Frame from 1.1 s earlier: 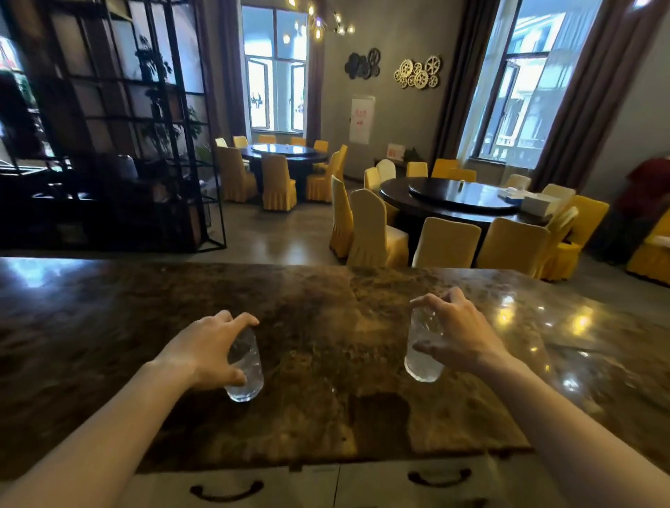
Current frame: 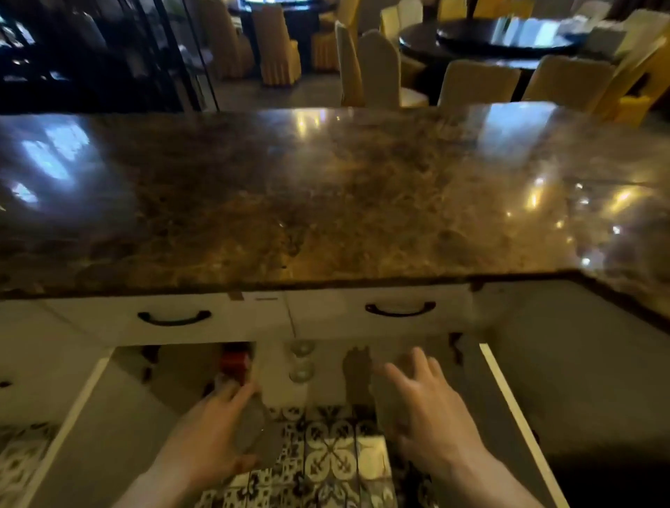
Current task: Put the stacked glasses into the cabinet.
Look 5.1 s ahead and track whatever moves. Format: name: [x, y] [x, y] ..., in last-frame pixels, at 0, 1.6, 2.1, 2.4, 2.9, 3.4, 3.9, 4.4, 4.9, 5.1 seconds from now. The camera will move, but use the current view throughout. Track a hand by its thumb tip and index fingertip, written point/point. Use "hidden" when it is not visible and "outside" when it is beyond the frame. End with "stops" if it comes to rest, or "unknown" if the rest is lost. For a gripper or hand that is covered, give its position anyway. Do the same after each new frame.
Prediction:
clear drinking glass: [249, 422] [333, 338] [331, 338] [331, 338] [331, 339] [327, 344] stops
clear drinking glass: [390, 404] [328, 369] stops
left hand: [269, 457]/[269, 377] [335, 350]/[335, 327] [334, 349]/[332, 326] [334, 351]/[332, 326] [336, 349]/[332, 324] [320, 367]/[313, 343] [317, 389]/[307, 363] [313, 424]/[303, 390] outside/[288, 448] outside/[269, 474]
right hand: [390, 422]/[374, 362] [324, 376]/[322, 358] [323, 376]/[317, 361] unknown

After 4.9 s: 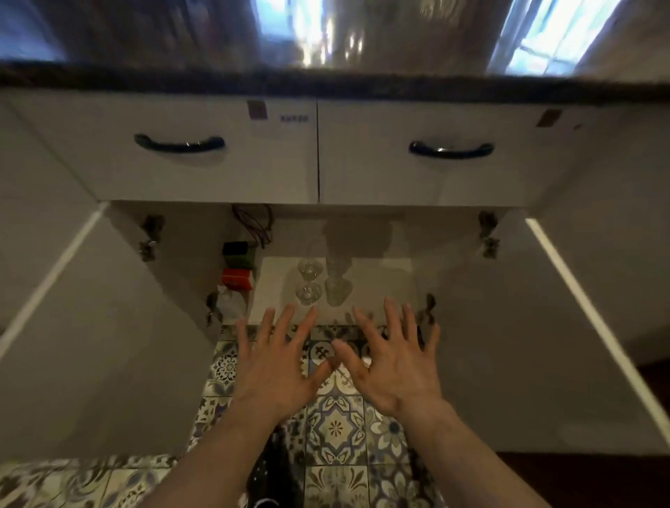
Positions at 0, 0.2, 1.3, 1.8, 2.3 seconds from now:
left hand: [335, 355]/[312, 303] [334, 364]/[301, 289] unknown
right hand: [339, 342]/[358, 301] [350, 344]/[375, 282] unknown

